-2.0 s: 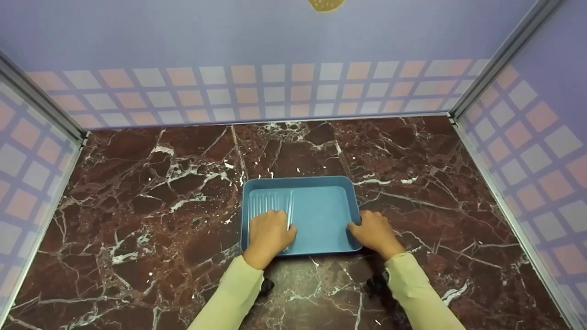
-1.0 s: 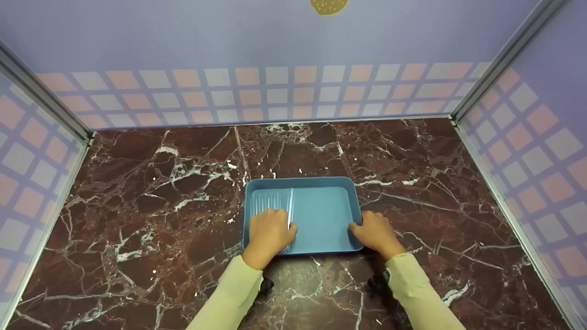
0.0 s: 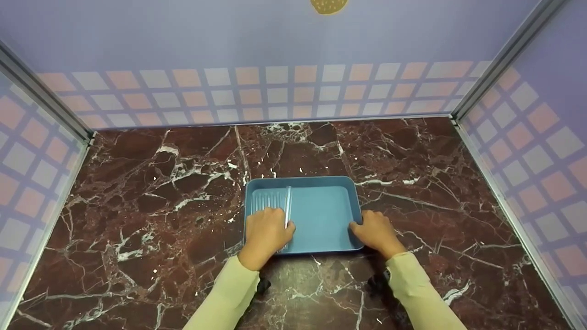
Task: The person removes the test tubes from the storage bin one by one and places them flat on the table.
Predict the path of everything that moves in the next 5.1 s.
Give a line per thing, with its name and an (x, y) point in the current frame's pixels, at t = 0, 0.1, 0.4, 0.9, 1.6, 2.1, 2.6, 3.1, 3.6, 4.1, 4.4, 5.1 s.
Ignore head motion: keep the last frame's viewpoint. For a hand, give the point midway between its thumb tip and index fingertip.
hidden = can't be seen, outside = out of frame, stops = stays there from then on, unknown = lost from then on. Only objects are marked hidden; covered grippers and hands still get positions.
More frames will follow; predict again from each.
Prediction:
clear test tube: (287, 218) (287, 218) (286, 218) (283, 218) (278, 218) (276, 218) (273, 217) (268, 217) (267, 216) (265, 217) stops
left hand: (281, 222) (281, 222) (280, 222) (278, 222) (273, 222) (271, 222) (268, 221) (264, 220) (262, 221) (260, 221) stops

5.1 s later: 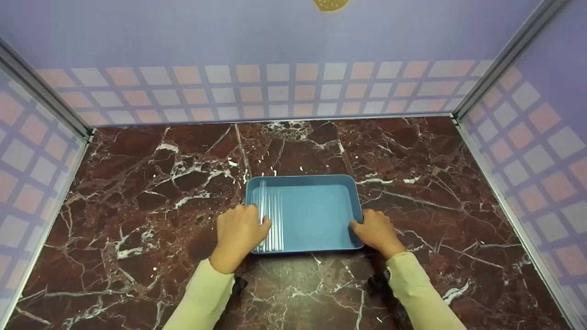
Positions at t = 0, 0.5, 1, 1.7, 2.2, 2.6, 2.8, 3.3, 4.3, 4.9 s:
clear test tube: (260, 214) (257, 214) (255, 214) (249, 214) (246, 214) (243, 214) (241, 214) (238, 215) stops
left hand: (256, 218) (253, 218) (251, 219) (246, 219) (241, 219) (238, 219) (236, 219) (232, 220) stops

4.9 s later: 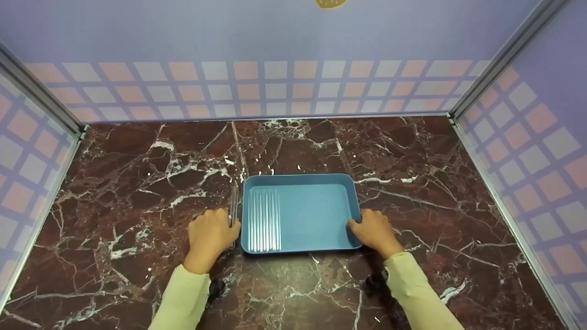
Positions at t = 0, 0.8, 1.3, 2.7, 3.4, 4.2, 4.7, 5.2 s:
left hand: (227, 221) (228, 221) (229, 221) (228, 220) (229, 218) (235, 218) (238, 218) (239, 218)

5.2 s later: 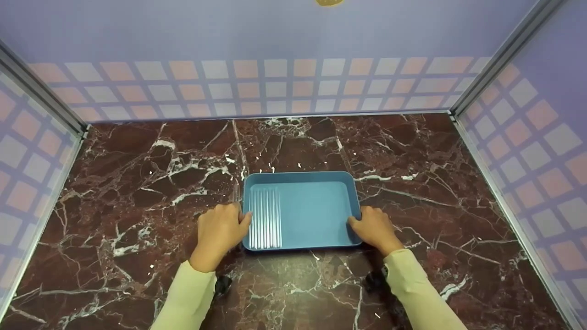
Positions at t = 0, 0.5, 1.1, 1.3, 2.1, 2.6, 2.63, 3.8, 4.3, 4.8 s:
left hand: (240, 216) (243, 215) (248, 215) (249, 215) (254, 216) (258, 216) (258, 216) (270, 216) (273, 218) (275, 220)

